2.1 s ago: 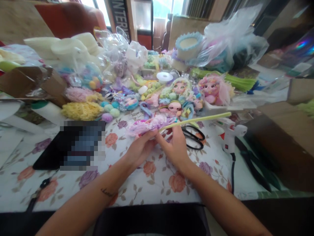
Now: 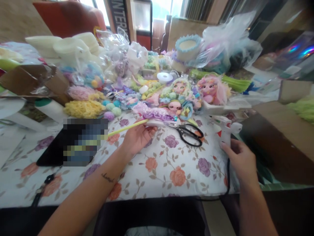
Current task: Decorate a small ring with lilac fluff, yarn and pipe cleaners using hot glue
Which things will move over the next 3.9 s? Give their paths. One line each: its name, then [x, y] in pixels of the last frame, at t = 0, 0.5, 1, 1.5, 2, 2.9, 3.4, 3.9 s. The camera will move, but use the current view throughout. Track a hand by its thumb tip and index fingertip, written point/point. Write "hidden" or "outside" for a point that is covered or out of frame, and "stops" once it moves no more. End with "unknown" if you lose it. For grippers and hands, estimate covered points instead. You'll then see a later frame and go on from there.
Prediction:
yellow pipe cleaner: [113, 134] [110, 135] [119, 150] [119, 156] [109, 146] [103, 137] stops
white hot glue gun: [227, 128] [208, 131] [181, 135] stops
left hand: [145, 121]/[148, 120] [138, 117]/[143, 116] [144, 118]/[145, 118] [148, 119]/[149, 120] [146, 118]/[147, 119] [142, 116]/[147, 118] stops

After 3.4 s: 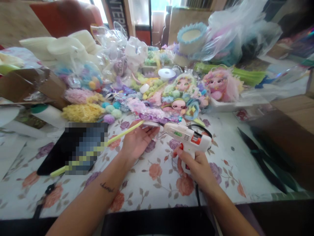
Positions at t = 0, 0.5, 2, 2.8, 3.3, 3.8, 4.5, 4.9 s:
lilac fluffy ornament with white round base: [151, 115] [152, 115] [149, 114] [144, 113] [147, 113] [149, 112] [155, 116] [155, 117]
yellow pipe cleaner: [102, 146] [103, 146] [99, 145] [92, 132] [100, 131] [97, 132] [102, 128] [105, 129]
white hot glue gun: [189, 138] [190, 138] [190, 139] [197, 140] [245, 134] [246, 128] [248, 134] [248, 134]
left hand: [141, 118]/[148, 120] [142, 119]/[148, 121] [140, 119]/[145, 121] [135, 117]/[142, 117] [138, 117]/[144, 116] [140, 117]/[144, 117] [145, 119]/[153, 118] [145, 120]/[151, 119]
right hand: [176, 148]/[176, 156] [176, 149]/[177, 159] [176, 149]/[175, 150] [186, 153]/[179, 153] [232, 140]/[235, 147] [234, 137]/[237, 140] [165, 128]/[169, 123] [163, 133]/[161, 132]

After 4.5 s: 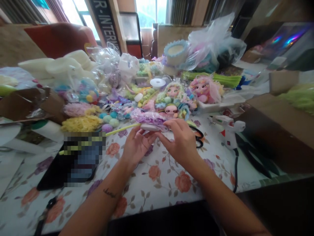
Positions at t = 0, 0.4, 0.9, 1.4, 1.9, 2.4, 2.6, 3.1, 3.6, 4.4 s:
lilac fluffy ornament with white round base: [150, 121] [150, 122] [151, 122] [150, 122] [151, 123] [148, 126] [145, 124] [139, 125] [138, 124] [143, 129]
yellow pipe cleaner: [102, 136] [105, 137] [109, 136] [108, 141] [111, 140] [109, 148] [100, 147] [146, 166] [145, 132] [152, 134]
left hand: [141, 125]/[148, 123] [142, 126]/[147, 124] [142, 127]/[148, 125] [142, 126]/[150, 124] [147, 132]/[150, 127] [155, 133]/[153, 132] [155, 132]/[151, 131] [140, 133]/[138, 132] [144, 130]/[139, 128] [153, 138]/[145, 138]
right hand: [159, 131]/[162, 126] [158, 135]/[156, 134] [156, 137]/[153, 134] [156, 136]/[152, 134] [157, 137]/[152, 132] [154, 142]/[150, 143] [153, 142]/[149, 142] [140, 147]/[145, 146] [154, 136]/[153, 140] [160, 133]/[160, 138]

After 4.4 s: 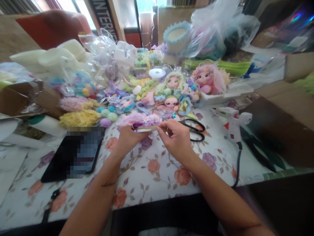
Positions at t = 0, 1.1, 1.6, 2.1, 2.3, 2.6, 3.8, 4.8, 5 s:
yellow pipe cleaner: [149, 128] [152, 124] [151, 124] [150, 123] [149, 122] [150, 121] [147, 118] hidden hidden
left hand: [151, 132]/[144, 132] [153, 134]/[150, 123] [150, 133]/[147, 125] [150, 132]/[146, 125] [151, 132]/[146, 125] [151, 131]/[146, 124] [152, 128]/[145, 122] [151, 129]/[146, 131] [151, 130]/[147, 130]
right hand: [159, 127]/[158, 132] [165, 127]/[159, 129] [162, 129]/[157, 130] [162, 129]/[156, 132] [162, 130]/[155, 133] [161, 130]/[154, 133] [153, 131]/[149, 126] [144, 126]/[146, 124] [143, 128]/[147, 125]

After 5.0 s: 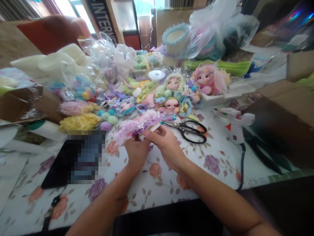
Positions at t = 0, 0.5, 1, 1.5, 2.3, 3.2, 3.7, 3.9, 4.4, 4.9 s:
lilac fluffy ornament with white round base: [140, 127] [164, 115] [158, 124] [154, 125] [153, 125] [156, 123] [153, 121] stops
left hand: [152, 133]/[148, 133] [143, 130]/[133, 114] [154, 137]/[160, 125] [148, 137]/[153, 134] [148, 137]/[151, 138] [155, 138]/[160, 130] [153, 138]/[157, 126] [147, 138]/[152, 128] [151, 139]/[155, 141] [150, 131]/[152, 131]
right hand: [143, 132]/[147, 129] [166, 125]/[168, 106] [162, 135]/[159, 116] [160, 140]/[156, 122] [160, 138]/[157, 121] [162, 136]/[160, 119] [162, 139]/[158, 124] [162, 140]/[158, 126] [164, 139]/[158, 125] [162, 137]/[155, 128]

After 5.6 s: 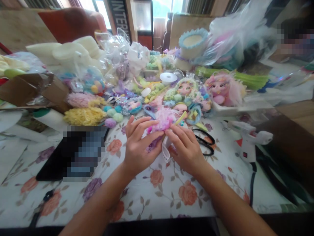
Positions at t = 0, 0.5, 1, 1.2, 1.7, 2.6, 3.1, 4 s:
lilac fluffy ornament with white round base: [162, 125] [160, 127] [161, 126] [161, 126] [160, 127] [161, 134] [163, 130] [160, 128]
yellow pipe cleaner: [179, 120] [177, 121] [178, 122] [178, 122] [176, 122] [169, 131] [177, 123] [175, 123]
left hand: [160, 137]/[165, 135] [157, 136]/[160, 139] [158, 137]/[163, 136] [154, 136]/[160, 138] [155, 136]/[163, 131] [162, 142]/[161, 130] [163, 141]/[158, 130] [164, 140]/[157, 136]
right hand: [171, 142]/[165, 132] [169, 145]/[163, 138] [170, 143]/[166, 142] [169, 144]/[166, 142] [169, 144]/[164, 142] [165, 145]/[175, 129] [167, 142]/[173, 132] [169, 144]/[166, 135]

